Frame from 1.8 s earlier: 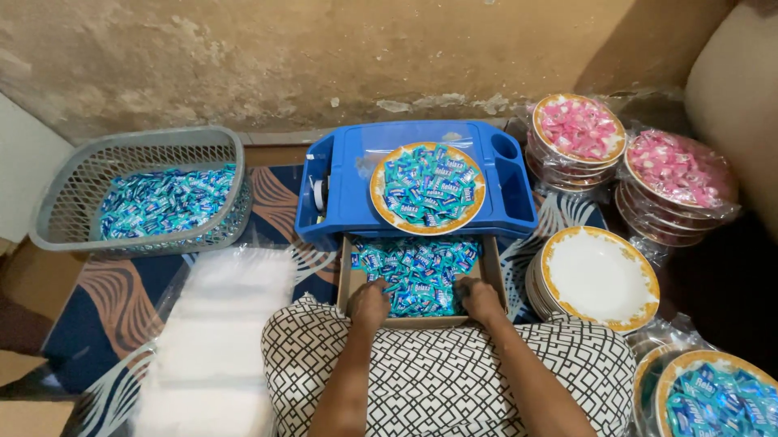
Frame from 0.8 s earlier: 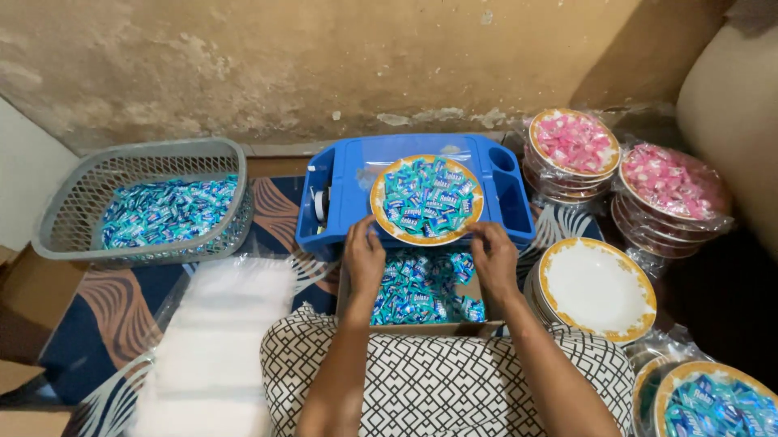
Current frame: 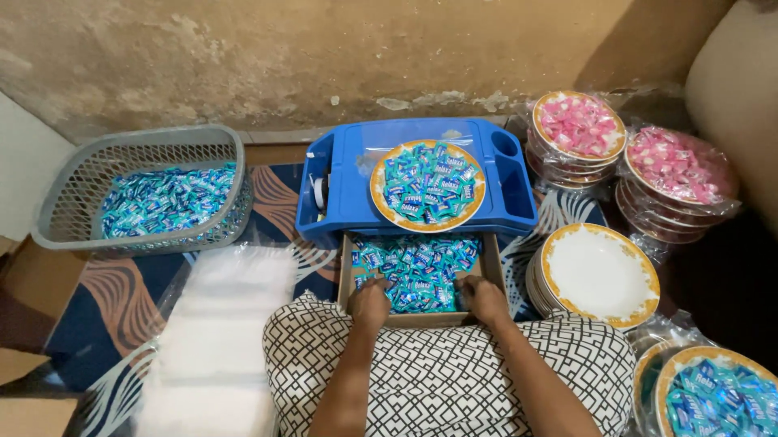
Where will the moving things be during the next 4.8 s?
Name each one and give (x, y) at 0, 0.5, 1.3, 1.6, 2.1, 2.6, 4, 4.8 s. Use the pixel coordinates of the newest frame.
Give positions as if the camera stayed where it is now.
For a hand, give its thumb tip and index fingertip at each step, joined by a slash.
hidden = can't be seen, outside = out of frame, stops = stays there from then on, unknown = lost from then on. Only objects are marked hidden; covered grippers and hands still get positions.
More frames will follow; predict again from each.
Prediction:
left hand: (382, 299)/(392, 288) (379, 291)/(387, 281) (387, 215)/(393, 192) (381, 271)/(385, 256) (387, 288)/(389, 276) (388, 287)/(391, 276) (390, 296)/(397, 281) (379, 251)/(384, 239)
right hand: (462, 290)/(458, 285) (462, 277)/(464, 277) (449, 200)/(444, 185) (427, 203)/(420, 189) (406, 203)/(420, 191) (407, 197)/(418, 178) (456, 303)/(456, 283) (479, 245)/(476, 234)

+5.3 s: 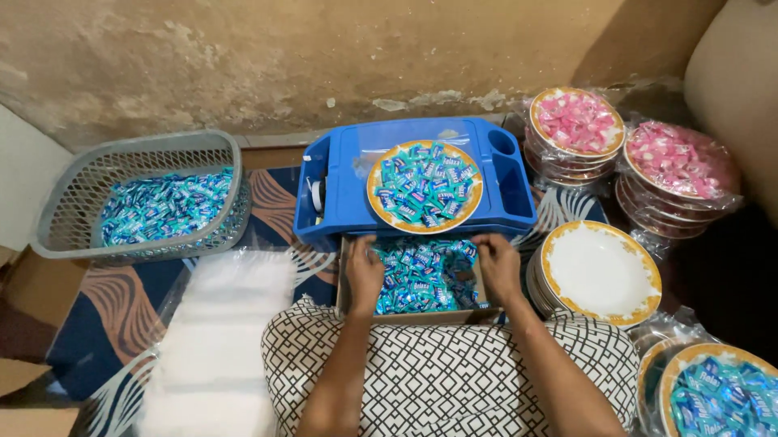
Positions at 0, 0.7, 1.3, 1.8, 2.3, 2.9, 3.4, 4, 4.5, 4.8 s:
blue wrapped candy: hidden hidden hidden hidden hidden (467, 283) (475, 202) hidden hidden hidden
left hand: (372, 255)/(375, 239) (386, 302)/(389, 293) (379, 286)/(381, 283) (391, 201)/(391, 185) (386, 306)/(387, 285) (377, 301)/(385, 292) (389, 212)/(400, 203) (385, 304)/(382, 286) (383, 304)/(386, 298) (382, 297)/(378, 287)
right hand: (481, 243)/(472, 242) (460, 298)/(456, 286) (464, 286)/(458, 277) (459, 206)/(449, 179) (457, 304)/(453, 288) (461, 288)/(457, 279) (474, 210)/(463, 194) (462, 303)/(464, 290) (462, 305)/(457, 295) (461, 288)/(464, 286)

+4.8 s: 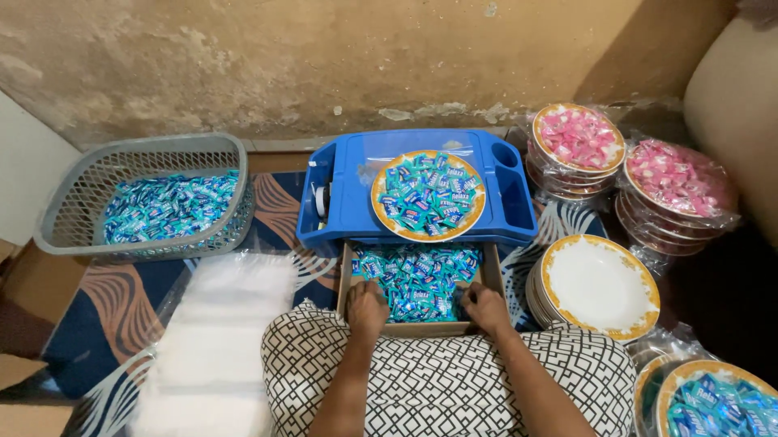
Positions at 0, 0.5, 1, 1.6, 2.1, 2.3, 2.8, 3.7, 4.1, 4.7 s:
blue wrapped candy: hidden hidden hidden hidden hidden hidden (461, 303) (479, 219) hidden hidden
left hand: (383, 302)/(379, 292) (381, 228)/(382, 220) (370, 272)/(368, 259) (387, 306)/(389, 303) (383, 299)/(386, 299) (381, 298)/(384, 292) (382, 298)/(386, 291) (387, 226)/(387, 217) (378, 242)/(380, 231) (372, 283)/(377, 278)
right hand: (462, 296)/(465, 294) (485, 231)/(487, 225) (474, 272)/(471, 266) (461, 311)/(455, 304) (460, 309)/(456, 301) (464, 312)/(465, 306) (462, 310)/(455, 307) (477, 228)/(476, 216) (418, 217)/(411, 203) (412, 210)/(410, 191)

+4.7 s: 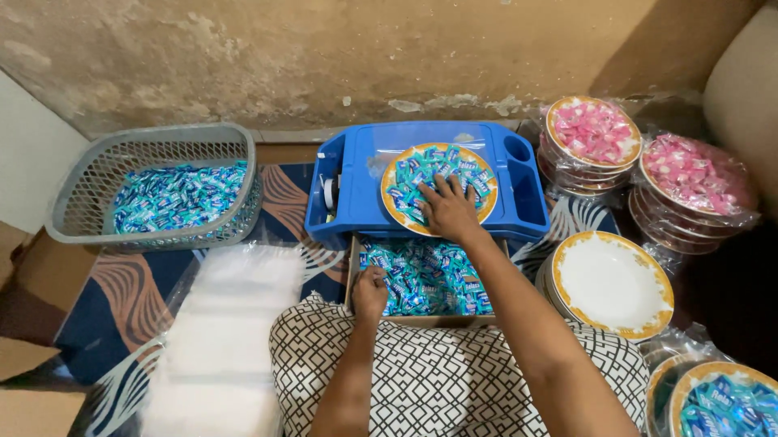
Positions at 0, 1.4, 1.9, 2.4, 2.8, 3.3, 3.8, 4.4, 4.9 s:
left hand: (379, 278)/(383, 273) (395, 302)/(400, 296) (387, 290)/(390, 283) (411, 204)/(413, 188) (388, 267)/(387, 255) (394, 304)/(397, 295) (386, 293)/(392, 295) (416, 201)/(426, 181) (382, 274)/(390, 266)
right hand: (421, 205)/(419, 186) (463, 308)/(462, 297) (472, 281)/(473, 278) (482, 206)/(485, 193) (477, 275)/(471, 269) (467, 306)/(458, 295) (468, 302)/(465, 290) (477, 206)/(472, 193) (430, 205)/(434, 196)

